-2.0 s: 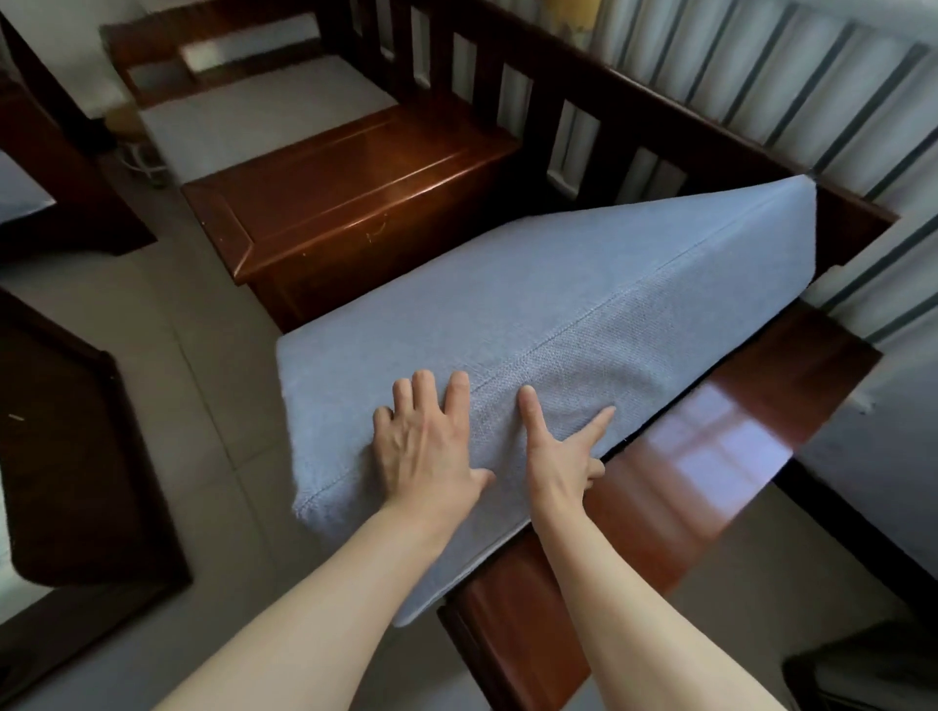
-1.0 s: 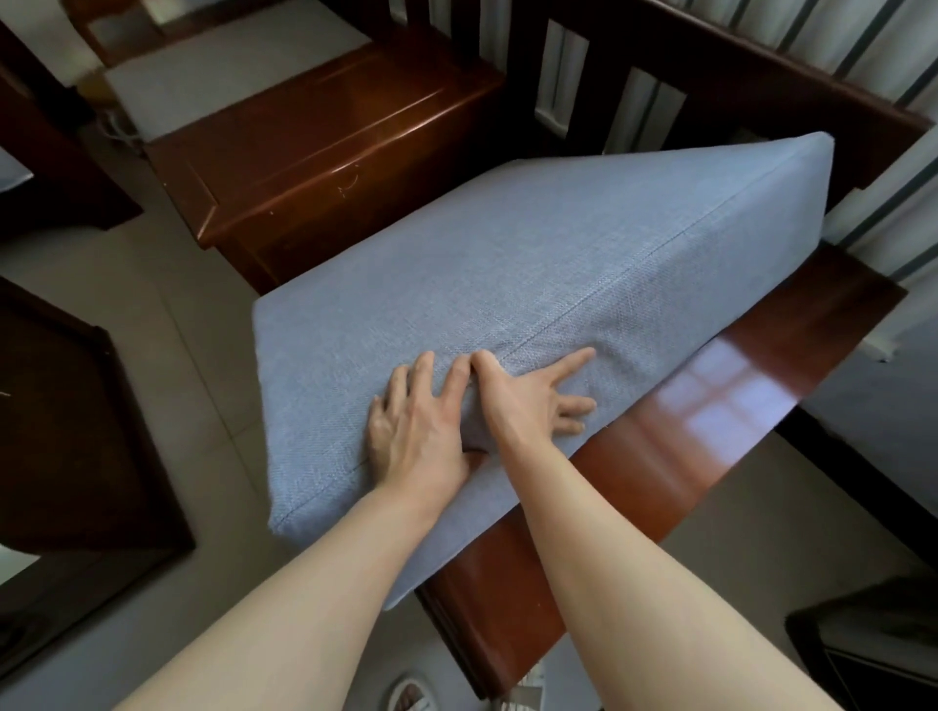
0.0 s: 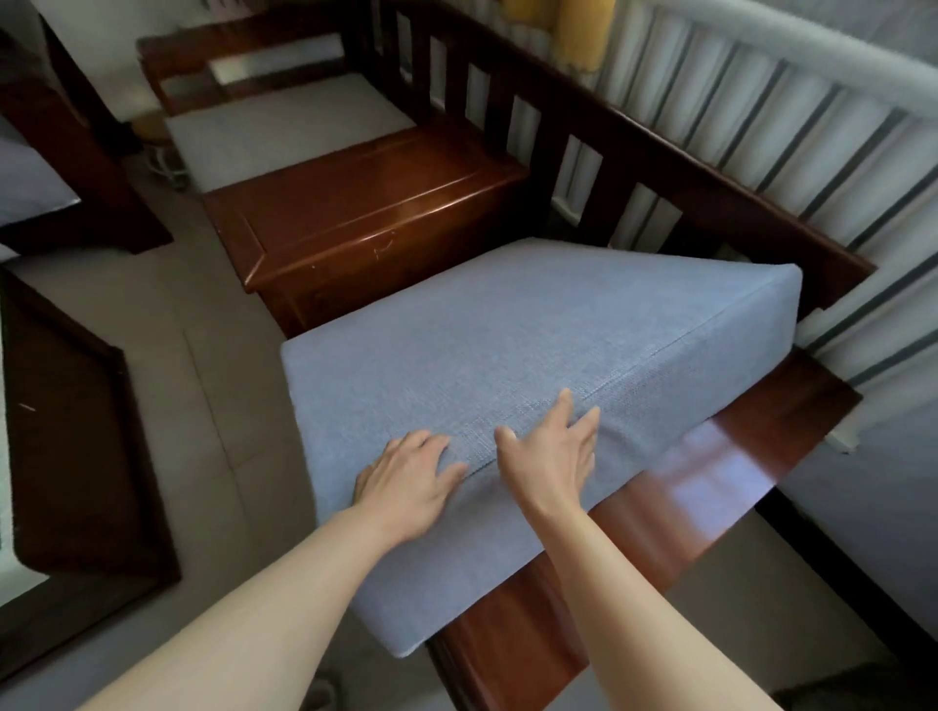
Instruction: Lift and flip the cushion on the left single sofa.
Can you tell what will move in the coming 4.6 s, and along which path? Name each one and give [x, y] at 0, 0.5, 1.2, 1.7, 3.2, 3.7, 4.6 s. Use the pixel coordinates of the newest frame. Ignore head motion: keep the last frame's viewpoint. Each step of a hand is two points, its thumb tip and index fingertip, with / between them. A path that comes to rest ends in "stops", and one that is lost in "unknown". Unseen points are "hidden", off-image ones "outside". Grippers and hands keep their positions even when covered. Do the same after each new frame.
blue-gray seat cushion: [520, 381] [441, 344] [405, 329] [381, 335] [369, 319] [422, 326] [482, 329]
left hand: [464, 459]/[450, 431] [331, 394]/[338, 362] [290, 353]/[292, 335] [288, 349]/[296, 350] [287, 332]/[277, 322] [321, 352]/[334, 332] [500, 383]/[538, 379]
right hand: [505, 424]/[572, 387] [368, 385]/[417, 357] [294, 362]/[328, 331] [297, 389]/[309, 357] [288, 375]/[298, 342] [339, 361]/[364, 337] [498, 427]/[547, 435]

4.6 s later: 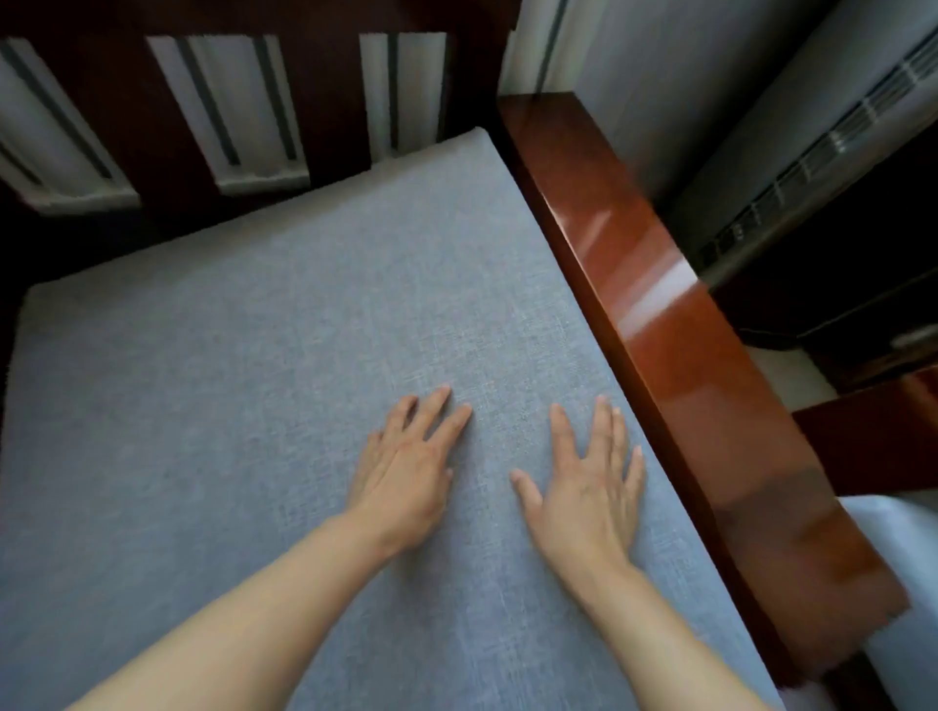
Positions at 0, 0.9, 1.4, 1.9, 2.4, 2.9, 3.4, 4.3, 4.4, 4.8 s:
blue-gray seat cushion: [322, 454] [371, 304] [373, 295] [368, 303] [382, 332] [361, 358] [320, 420] [328, 518] [326, 523] [331, 554]
left hand: [449, 458]/[466, 393] [571, 287]/[545, 305] [565, 290]/[544, 303] [566, 294]/[543, 306] [547, 352]/[532, 357] [514, 382]/[524, 344] [459, 451]/[467, 401] outside/[364, 706] outside outside
right hand: [514, 484]/[558, 415] [570, 359]/[595, 347] [565, 357]/[585, 349] [569, 366]/[582, 358] [538, 420]/[561, 396] [492, 431]/[535, 410] [478, 463]/[510, 419] outside/[412, 653] outside/[414, 676] outside

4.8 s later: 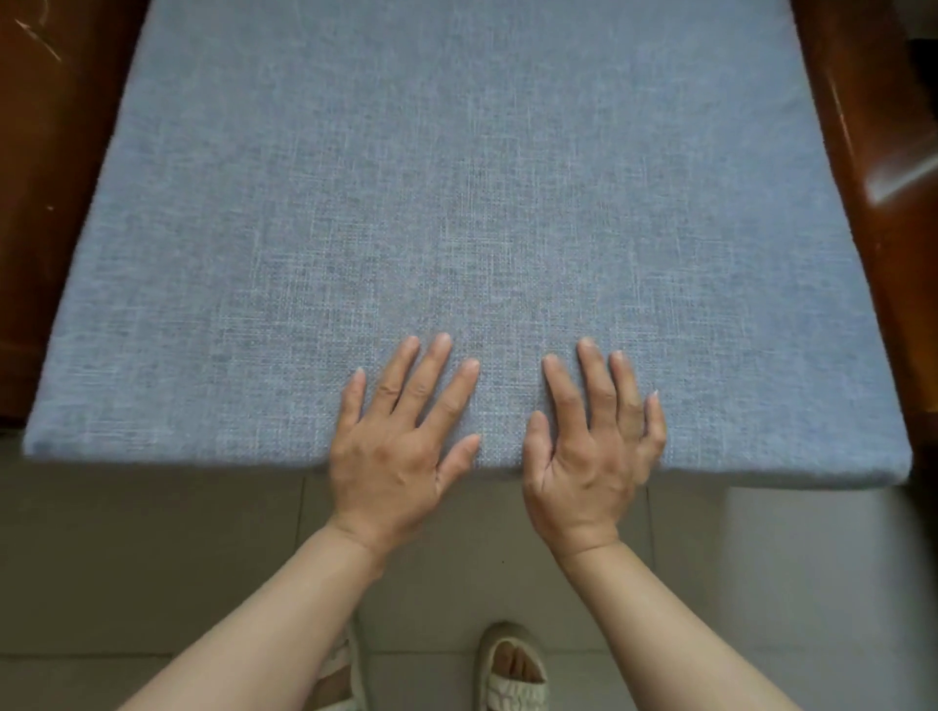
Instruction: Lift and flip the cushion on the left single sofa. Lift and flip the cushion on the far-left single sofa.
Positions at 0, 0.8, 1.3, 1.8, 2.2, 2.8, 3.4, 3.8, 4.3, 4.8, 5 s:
blue-gray seat cushion: [462, 198] [479, 154] [487, 128] stops
left hand: [474, 422]/[467, 357] [487, 417]/[488, 329] [407, 462]/[374, 194] unknown
right hand: [534, 404]/[551, 352] [520, 417]/[541, 335] [758, 505]/[717, 213] unknown

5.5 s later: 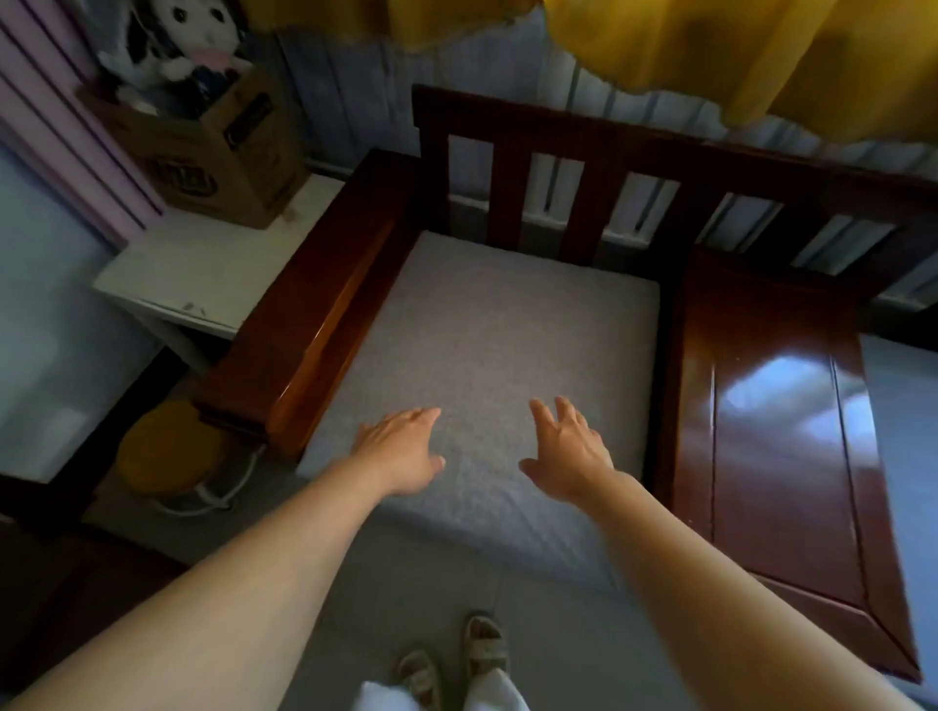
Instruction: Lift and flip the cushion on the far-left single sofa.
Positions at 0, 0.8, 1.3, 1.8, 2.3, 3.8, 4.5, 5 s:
gray seat cushion: [498, 381] [498, 381] [485, 410] [486, 414] [484, 433] [503, 382] stops
left hand: [445, 452]/[438, 397] [413, 518]/[432, 474] [418, 508]/[441, 480] [421, 509]/[424, 518] [398, 543]/[408, 549] [412, 344]/[419, 332] [438, 290]/[431, 270] [507, 317]/[504, 302]
right hand: [519, 457]/[534, 394] [451, 548]/[464, 489] [473, 511]/[473, 487] [463, 522]/[456, 525] [454, 576]/[446, 567] [425, 363]/[438, 335] [446, 299]/[458, 279] [517, 312]/[528, 299]

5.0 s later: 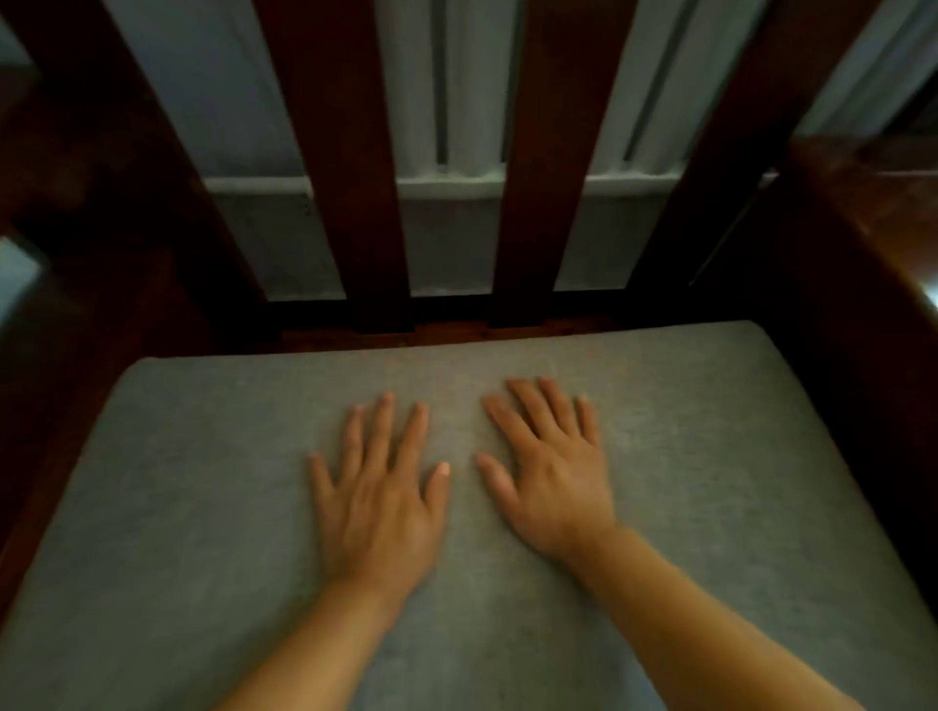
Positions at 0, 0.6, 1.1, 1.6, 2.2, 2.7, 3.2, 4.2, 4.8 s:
gray seat cushion: [454, 557] [454, 557] [454, 557] [454, 557] [454, 557] [454, 557] [454, 557] outside outside
left hand: [443, 450]/[420, 400] [694, 474]/[660, 406] [522, 624]/[471, 520] outside outside outside outside outside outside
right hand: [467, 429]/[479, 375] [740, 457]/[752, 401] [722, 575]/[750, 472] outside outside outside outside outside outside

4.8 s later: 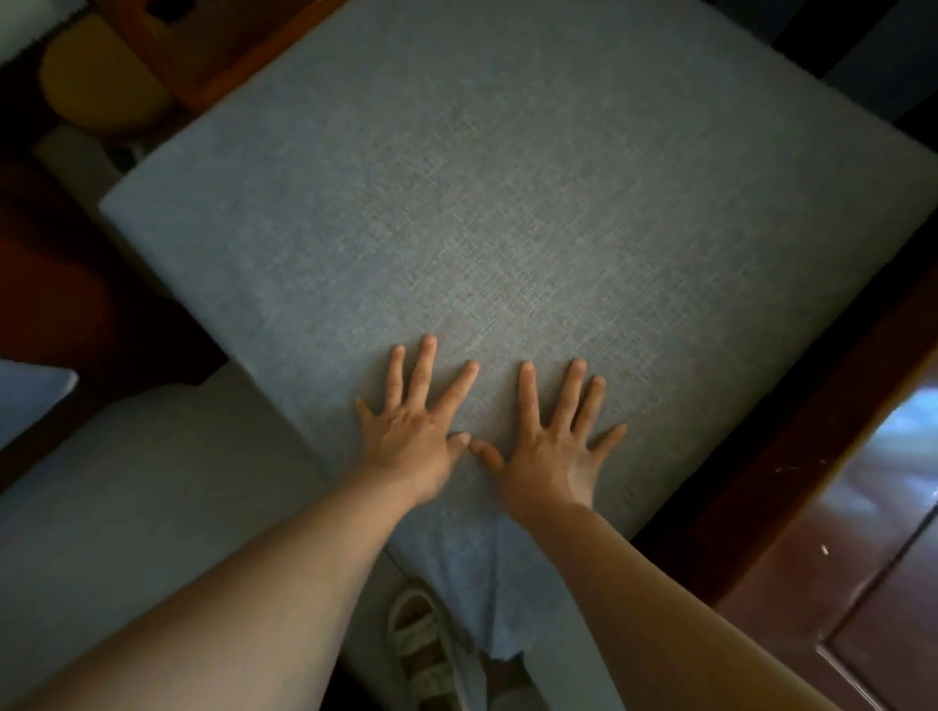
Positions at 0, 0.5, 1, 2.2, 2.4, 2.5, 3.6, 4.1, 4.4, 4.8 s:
gray seat cushion: [520, 249] [480, 275] [478, 280] [441, 306] [453, 302] [462, 286] [462, 286] [452, 280] [429, 311] [410, 336]
left hand: [469, 434]/[473, 358] [365, 521]/[410, 441] [368, 467]/[378, 458] [287, 541]/[284, 556] [302, 544]/[321, 525] [359, 555]/[366, 498] [480, 646]/[443, 585] [468, 638]/[445, 591] [485, 647]/[451, 607] [502, 604]/[514, 636]
right hand: [470, 435]/[529, 360] [416, 566]/[461, 478] [433, 524]/[430, 500] [338, 587]/[327, 565] [369, 595]/[364, 537] [408, 589]/[398, 503] [488, 608]/[473, 546] [499, 612]/[476, 564] [518, 634]/[490, 589] [513, 592]/[525, 608]

